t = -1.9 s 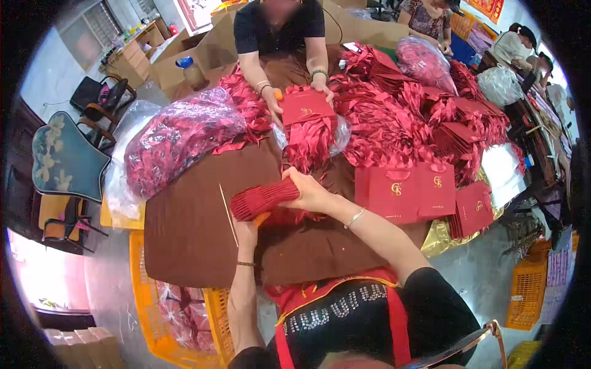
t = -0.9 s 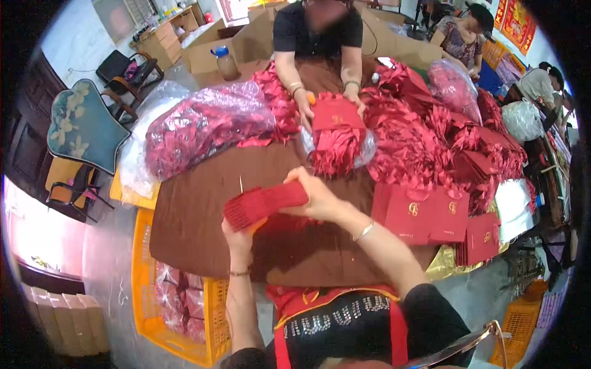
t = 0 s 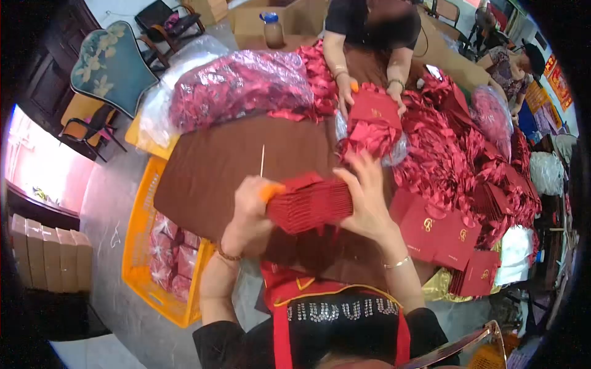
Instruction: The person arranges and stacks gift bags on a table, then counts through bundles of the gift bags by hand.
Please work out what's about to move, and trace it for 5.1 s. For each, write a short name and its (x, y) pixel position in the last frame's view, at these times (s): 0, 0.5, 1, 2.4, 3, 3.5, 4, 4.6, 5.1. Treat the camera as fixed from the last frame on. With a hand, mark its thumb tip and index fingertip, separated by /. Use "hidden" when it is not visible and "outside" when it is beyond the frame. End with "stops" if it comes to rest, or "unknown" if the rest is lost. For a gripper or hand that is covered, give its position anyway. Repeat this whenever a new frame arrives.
bundle of red gift bags with ribbon handles: (309, 205) (317, 204) (310, 189) (306, 197) (316, 203) (303, 164) (303, 169) (303, 202) (294, 203)
left hand: (287, 205)/(281, 190) (296, 203)/(296, 189) (294, 199)/(257, 154) (285, 173)/(284, 168) (331, 207)/(325, 173) (295, 171)/(243, 136) (297, 193)/(289, 166) (279, 209)/(289, 161) (277, 204)/(276, 174)
right hand: (330, 216)/(338, 169) (327, 208)/(330, 178) (325, 197)/(335, 173) (314, 202)/(323, 180) (310, 205)/(319, 184) (319, 182)/(335, 151) (319, 185)/(330, 150) (300, 193)/(292, 180) (295, 197)/(293, 189)

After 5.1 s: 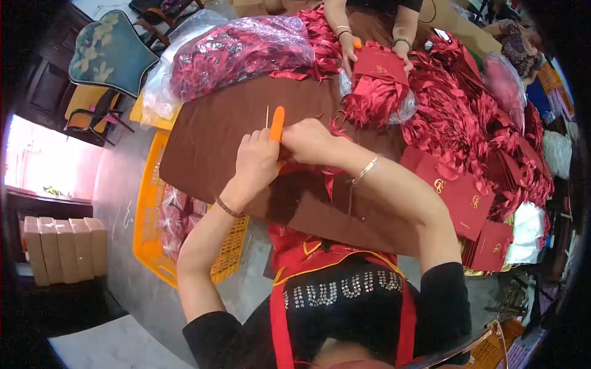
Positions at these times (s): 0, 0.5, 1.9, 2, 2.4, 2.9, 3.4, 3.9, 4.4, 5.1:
bundle of red gift bags with ribbon handles: (295, 159) (303, 151) (296, 148) (306, 153) (310, 171) (311, 163) (301, 169) (310, 170) (298, 137) (298, 156)
left hand: (278, 161)/(276, 129) (284, 165)/(282, 136) (283, 157)/(259, 130) (293, 166)/(273, 142) (289, 172)/(285, 152) (281, 167)/(277, 152) (281, 174)/(269, 151) (291, 183)/(284, 160) (288, 156)/(269, 138) (285, 173)/(275, 154)
right hand: (297, 152)/(294, 144) (309, 172)/(308, 131) (309, 185)/(310, 170) (321, 178)/(319, 156) (328, 176)/(322, 160) (328, 174)/(316, 152) (318, 167)/(311, 152) (331, 179)/(323, 179) (274, 221)/(273, 215) (317, 171)/(317, 163)

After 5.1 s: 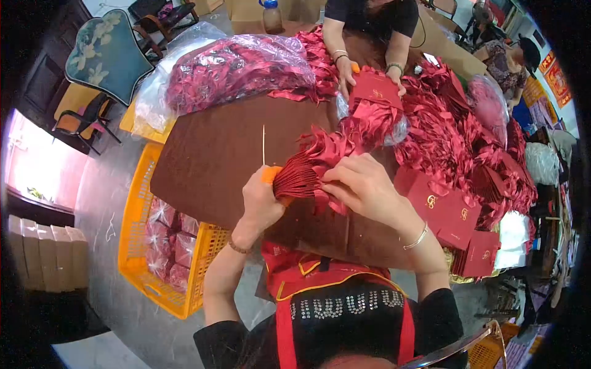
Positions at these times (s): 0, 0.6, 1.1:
left hand: (292, 192)/(284, 173) (288, 188)/(284, 173) (286, 181)/(280, 167)
right hand: (330, 189)/(331, 181) (330, 202)/(321, 194) (325, 199)/(320, 191)

